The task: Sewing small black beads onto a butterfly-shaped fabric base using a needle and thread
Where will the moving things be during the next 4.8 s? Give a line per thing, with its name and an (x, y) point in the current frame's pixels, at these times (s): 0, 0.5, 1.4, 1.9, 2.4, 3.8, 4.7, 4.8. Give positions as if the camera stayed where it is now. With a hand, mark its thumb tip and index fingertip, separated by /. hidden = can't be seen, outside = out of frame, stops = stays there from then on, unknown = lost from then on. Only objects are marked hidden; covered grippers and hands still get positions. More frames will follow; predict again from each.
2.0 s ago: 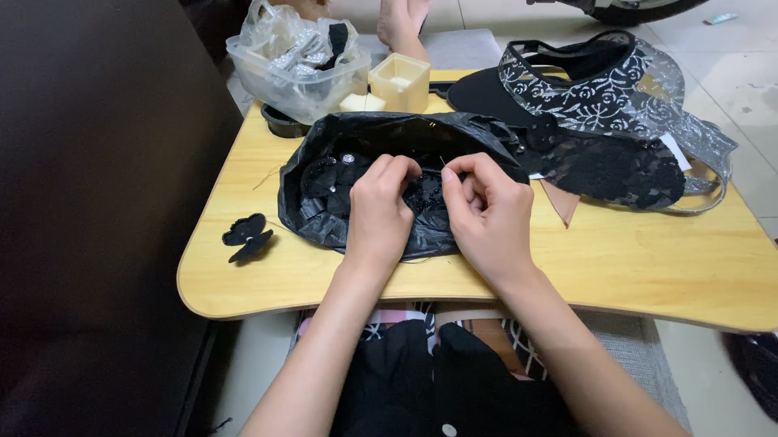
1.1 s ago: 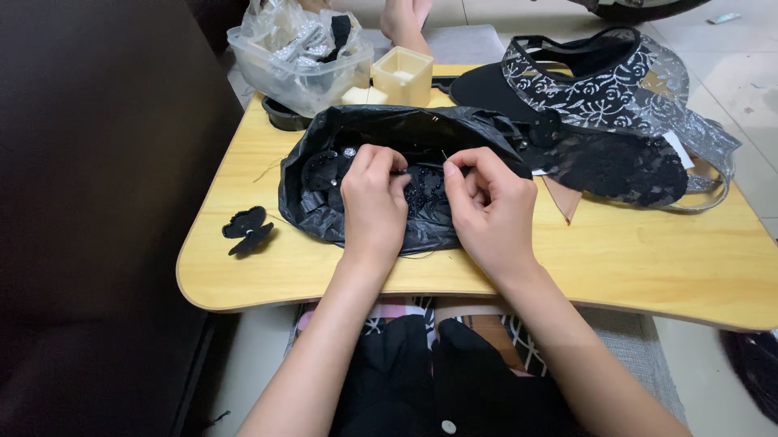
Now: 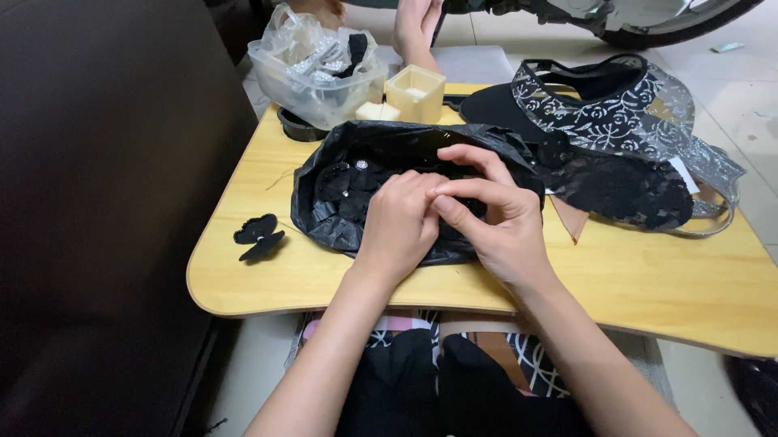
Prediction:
sewing needle with thread: hidden hidden (480, 168) (489, 167) (484, 167) (464, 173) stops
left hand: (432, 197)/(451, 191) (448, 204)/(457, 201) (458, 195)/(459, 195) (466, 201)/(459, 221) (461, 208)/(449, 231) (452, 215)/(455, 217) (434, 200)/(448, 209) (433, 200)/(449, 206)
right hand: (432, 201)/(430, 189) (438, 190)/(437, 179) (490, 166)/(487, 159) (509, 164)/(504, 163) (495, 168)/(488, 167) (473, 178)/(466, 184) stops

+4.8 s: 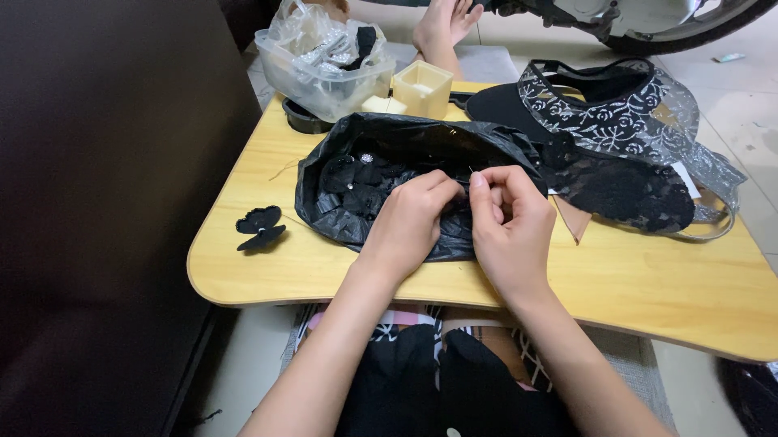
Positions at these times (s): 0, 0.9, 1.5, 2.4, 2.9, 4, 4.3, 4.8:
sewing needle with thread: (472, 170) (451, 179) (463, 171) (472, 172) (471, 173) (471, 166) (460, 139) (434, 157)
left hand: (439, 196)/(455, 203) (415, 197)/(414, 185) (423, 182)/(435, 173) (419, 183)/(412, 196) (409, 190)/(410, 192) (439, 177)/(433, 169) (431, 143)/(437, 138) (430, 153)/(430, 157)
right hand: (480, 176)/(472, 183) (459, 184)/(452, 192) (473, 175)/(463, 176) (477, 180)/(470, 183) (476, 180)/(471, 185) (479, 174)/(474, 174) (468, 148)/(460, 148) (430, 165)/(426, 165)

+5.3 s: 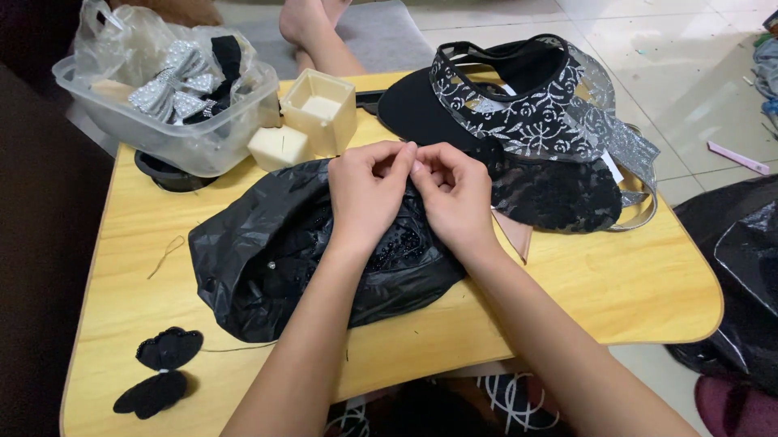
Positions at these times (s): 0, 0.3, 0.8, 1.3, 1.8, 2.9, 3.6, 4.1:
sewing needle with thread: (415, 153) (411, 158) (443, 154) (471, 168) (451, 182) (436, 198) (429, 212) (427, 210)
left hand: (405, 149)/(416, 157) (403, 153)/(412, 162) (415, 159)/(425, 155) (420, 188)/(423, 199) (387, 182)/(395, 177) (397, 195)/(410, 186) stops
right hand: (414, 161)/(408, 161) (411, 170)/(405, 167) (450, 157)/(449, 152) (479, 171)/(474, 163) (455, 186)/(451, 192) (448, 206)/(438, 203) (441, 216)/(433, 215) (441, 215)/(432, 210)

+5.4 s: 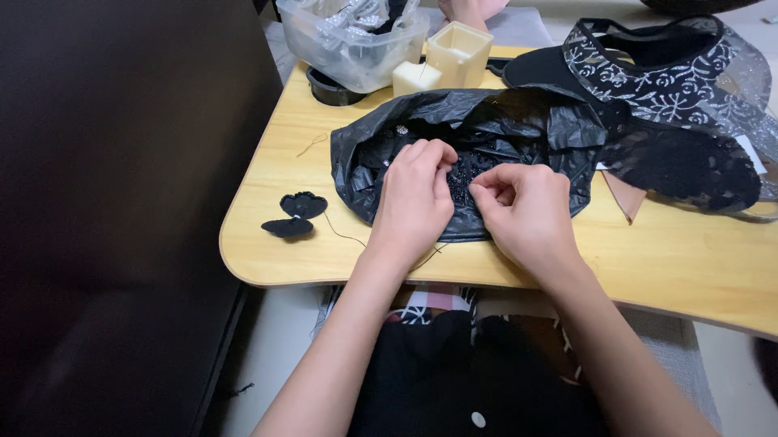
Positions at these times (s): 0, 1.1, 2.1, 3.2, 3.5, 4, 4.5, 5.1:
right hand: (482, 190)/(474, 185) (480, 193)/(473, 186) (484, 192)/(477, 184) (481, 184)/(473, 179) (480, 186)/(474, 183) (482, 186)/(472, 182) (481, 189)/(473, 185) (476, 188)/(460, 173)

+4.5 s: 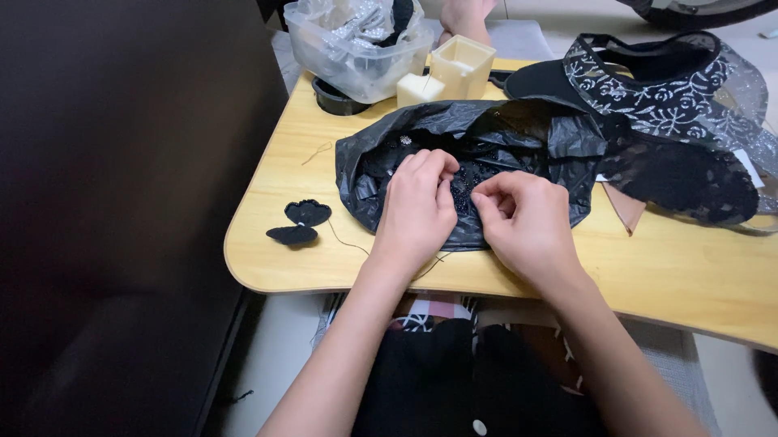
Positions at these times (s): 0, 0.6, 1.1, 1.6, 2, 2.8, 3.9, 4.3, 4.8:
sewing needle with thread: (469, 192) (462, 194) (464, 194) (488, 180) (473, 192) (471, 193) (465, 198) stops
left hand: (442, 182)/(454, 173) (443, 181)/(454, 174) (443, 182)/(454, 172) (459, 190)/(448, 183) (434, 179)/(441, 175) stops
right hand: (482, 198)/(475, 194) (478, 198)/(462, 183) (475, 197)/(467, 191) (501, 184)/(495, 180) (485, 196)/(479, 192) (485, 197)/(478, 193) (478, 201)/(464, 192) (478, 202)/(469, 199) (476, 203)/(471, 201)

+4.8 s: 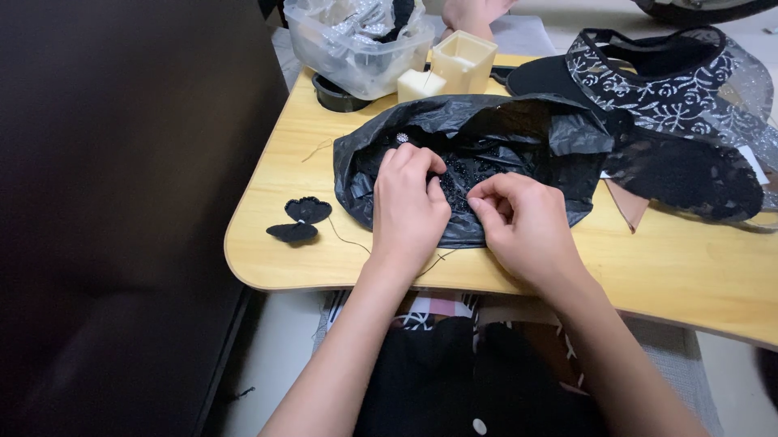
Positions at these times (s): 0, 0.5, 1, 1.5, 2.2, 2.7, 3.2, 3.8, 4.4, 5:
sewing needle with thread: (466, 197) (463, 197) (461, 200) (463, 201) (467, 199) (480, 173) (511, 144) (501, 122) (515, 154) (641, 115)
black fabric butterfly: (300, 221) (300, 221) (300, 221) (300, 221) (300, 221) (300, 221) (300, 221) (300, 221) (300, 221) (381, 285)
left hand: (431, 181)/(439, 175) (431, 181)/(440, 175) (432, 181)/(440, 175) (433, 183)/(441, 176) (434, 182)/(442, 175) (439, 175)/(442, 172) (454, 141)/(457, 156) (508, 142)/(516, 141) (519, 170)/(522, 193) (454, 180)/(447, 210)
right hand: (477, 201)/(471, 200) (476, 202)/(462, 191) (473, 205)/(456, 192) (474, 206)/(458, 192) (481, 203)/(472, 202) (497, 181)/(490, 171) (524, 164)/(511, 156) (523, 139)/(515, 133) (519, 159)/(505, 164) (647, 107)/(631, 138)

